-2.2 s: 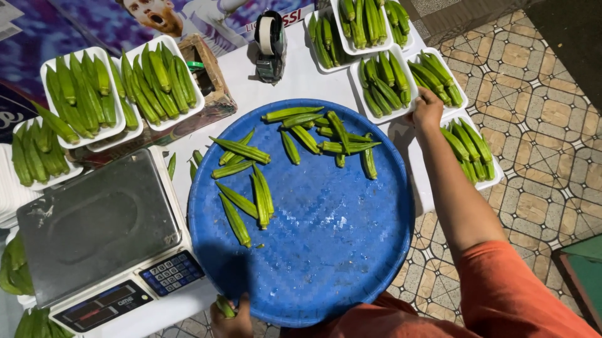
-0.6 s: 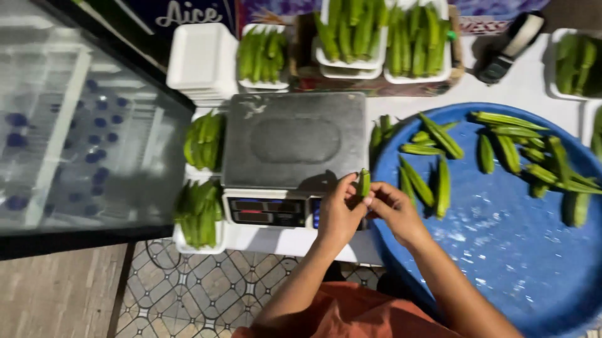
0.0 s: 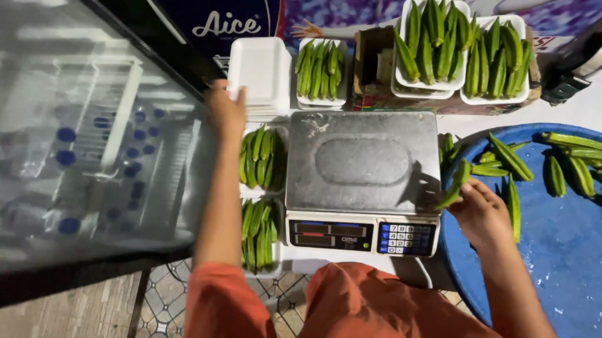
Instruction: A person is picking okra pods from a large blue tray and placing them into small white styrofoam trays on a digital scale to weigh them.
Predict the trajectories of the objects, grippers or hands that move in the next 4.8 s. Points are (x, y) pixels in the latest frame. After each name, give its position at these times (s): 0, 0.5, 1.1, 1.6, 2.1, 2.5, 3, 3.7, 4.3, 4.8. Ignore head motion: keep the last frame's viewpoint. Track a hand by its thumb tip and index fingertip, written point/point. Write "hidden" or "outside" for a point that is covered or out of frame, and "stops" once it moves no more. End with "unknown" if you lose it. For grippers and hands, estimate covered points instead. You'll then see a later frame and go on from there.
white foam tray: (254, 71) (241, 66) (346, 138) (358, 157) stops
green okra pod: (455, 185) (457, 199) (464, 205) (412, 200) (368, 211) (388, 225) (383, 220) (396, 198) (350, 184) (353, 149)
curved green okra pod: (510, 157) (510, 157) (510, 157) (510, 157) (510, 157) (488, 147) (470, 153) (468, 187) (391, 218) (390, 165)
left hand: (243, 90)/(231, 85) (218, 91)/(209, 87) (307, 162)/(304, 156) (385, 217)/(379, 200) (366, 210)/(371, 208) (387, 224)/(388, 219) (383, 221)/(383, 214) (413, 212)/(407, 202) (368, 183)/(367, 184) (357, 156)/(348, 139)
right hand: (465, 187)/(462, 188) (467, 200)/(465, 197) (471, 209)/(480, 195) (423, 211)/(428, 205) (501, 197)/(514, 187) (485, 170)/(505, 142) (471, 165)/(474, 147) (467, 180)/(471, 155) (399, 215)/(391, 212) (377, 179)/(394, 160)

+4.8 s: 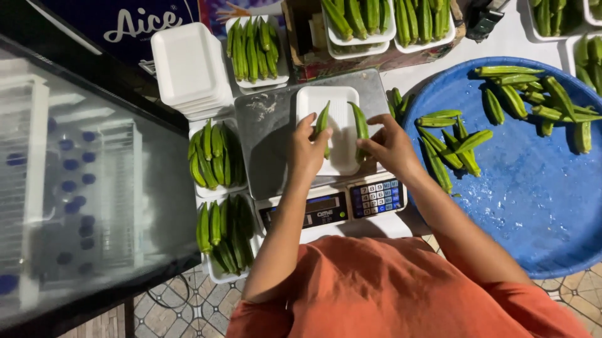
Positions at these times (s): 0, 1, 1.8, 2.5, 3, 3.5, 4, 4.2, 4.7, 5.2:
green okra pod: (322, 124) (338, 110) (336, 114) (338, 107) (337, 114) stops
curved green okra pod: (360, 127) (347, 119) stops
green okra pod: (441, 115) (441, 115) (427, 119) (437, 118) (397, 147) (378, 143) (369, 130) (371, 132) (369, 138) (369, 142)
green okra pod: (435, 122) (435, 122) (424, 127) (435, 127) (409, 155) (411, 146) (375, 152) (379, 149) (393, 144) (392, 141)
left hand: (328, 130)/(315, 115) (341, 111)/(332, 109) (336, 108)/(328, 106) (367, 125)/(363, 116) (387, 142)/(389, 124) (349, 143)/(352, 137) (358, 158)/(355, 144) (362, 159)/(359, 150) (360, 159)/(363, 152) (361, 163)/(362, 157)
right hand: (352, 147)/(364, 126) (352, 124)/(356, 114) (434, 125)/(433, 105) (426, 133)/(437, 117) (385, 166)/(398, 148) (410, 124)/(400, 128) (361, 151)/(361, 144) (365, 147)/(366, 144) (379, 141)/(381, 141) (380, 138)/(380, 138)

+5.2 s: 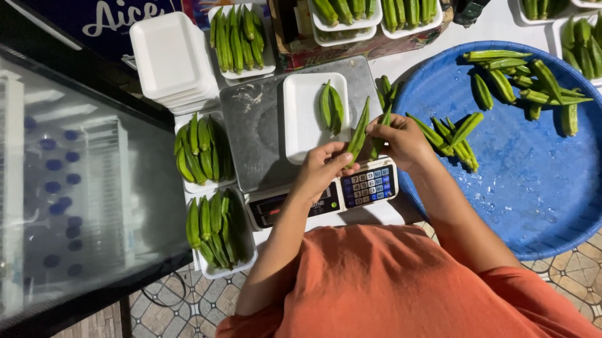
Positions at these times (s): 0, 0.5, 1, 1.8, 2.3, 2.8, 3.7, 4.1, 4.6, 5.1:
green okra pod: (358, 131) (311, 100) (314, 103) (314, 106) stops
green okra pod: (382, 131) (376, 132) (363, 128) (356, 123) (357, 118) (302, 118) (304, 95) (303, 97) stops
left hand: (351, 154)/(352, 147) (311, 121)/(308, 114) (307, 123)/(307, 114) (313, 124)/(308, 117) (359, 137)/(348, 125) (319, 123)/(315, 122) (303, 102)/(303, 103) (304, 107)/(298, 99) (317, 119)/(312, 110) (326, 127)/(322, 117)
right hand: (369, 128)/(370, 128) (368, 123)/(369, 124) (364, 128)/(360, 117) (354, 123)/(354, 112) (356, 118)/(358, 118) (365, 116)/(363, 118) (359, 130)/(356, 130) (446, 127)/(443, 118) (453, 157)/(464, 142) (465, 159)/(468, 154)

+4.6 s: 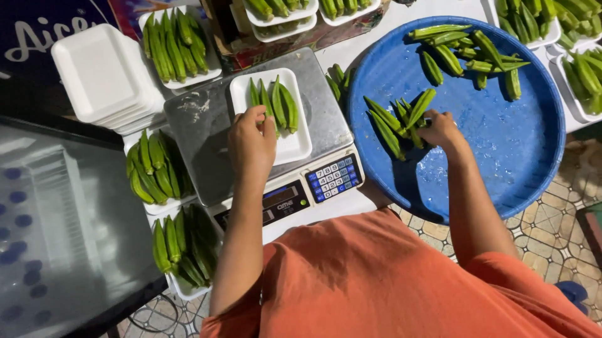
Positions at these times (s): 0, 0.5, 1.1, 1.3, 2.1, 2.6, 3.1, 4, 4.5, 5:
long green okra pod: (420, 125) (427, 133) (413, 122) (377, 130) (333, 146) (249, 116) (245, 109) stops
left hand: (268, 117)/(263, 109) (279, 125)/(274, 115) (319, 134)/(318, 126) (354, 149)/(348, 136) (330, 169)/(322, 154) (261, 141)/(249, 137) (258, 127)/(244, 123) (258, 126)/(244, 122) (264, 129)/(253, 124) (268, 128)/(257, 124)
right hand: (415, 135)/(423, 118) (425, 135)/(427, 129) (417, 133)/(410, 124) (375, 138)/(370, 124) (354, 110)/(353, 113) (317, 137)/(316, 132) (310, 148)/(307, 131) (407, 102)/(401, 94) (419, 120)/(430, 112) (413, 136)/(430, 124)

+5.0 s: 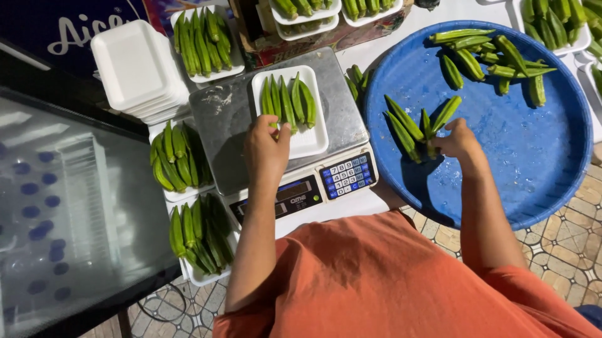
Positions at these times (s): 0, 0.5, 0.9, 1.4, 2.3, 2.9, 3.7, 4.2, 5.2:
thick green okra pod: hidden hidden hidden hidden (437, 83) (367, 98) (329, 134) (314, 127) (287, 125)
green okra pod: hidden hidden hidden hidden (429, 82) (359, 115) (301, 150) (286, 151) (265, 145)
left hand: (287, 126)/(277, 121) (289, 129)/(280, 123) (289, 127)/(282, 120) (295, 129)/(289, 122) (298, 131)/(294, 125) (352, 128)/(337, 113) (318, 144)/(317, 150) (304, 146)/(302, 149) (257, 139)/(259, 131)
right hand: (431, 141)/(449, 130) (457, 97)/(461, 93) (473, 59)/(483, 32) (458, 79)/(460, 61) (439, 93)/(447, 77) (369, 124)/(367, 113) (341, 139)/(329, 115) (323, 128)/(319, 120) (283, 119)/(291, 116)

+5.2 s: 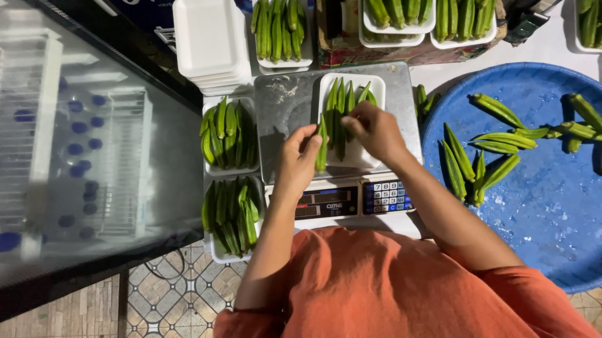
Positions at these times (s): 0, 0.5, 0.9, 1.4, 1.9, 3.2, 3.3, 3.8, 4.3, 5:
thick green okra pod: (346, 129) (370, 127) (362, 136) (359, 131) stops
green okra pod: (322, 144) (342, 128) (344, 144) (341, 130) (343, 129) (338, 132) stops
green okra pod: (587, 113) (587, 113) (587, 113) (587, 113) (587, 113) (587, 113) (587, 113) (587, 113) (580, 108) (492, 136)
green okra pod: (531, 133) (531, 133) (531, 133) (531, 133) (531, 133) (532, 134) (534, 137) outside (596, 122) (445, 149)
left hand: (316, 136)/(318, 128) (368, 122)/(363, 113) (348, 123)/(345, 114) (347, 138)/(339, 123) (347, 137)/(339, 123) (383, 173)/(378, 167) (385, 174)/(380, 168) (388, 172)/(384, 169) (387, 172)/(383, 170) (416, 167)/(415, 142)
right hand: (343, 122)/(350, 120) (376, 141)/(374, 129) (359, 154)/(369, 127) (354, 148)/(362, 129) (355, 151)/(369, 131) (532, 148)/(533, 131) (524, 150)/(537, 133) (596, 132)/outside (580, 131)/(591, 133) (482, 158)/(479, 145)

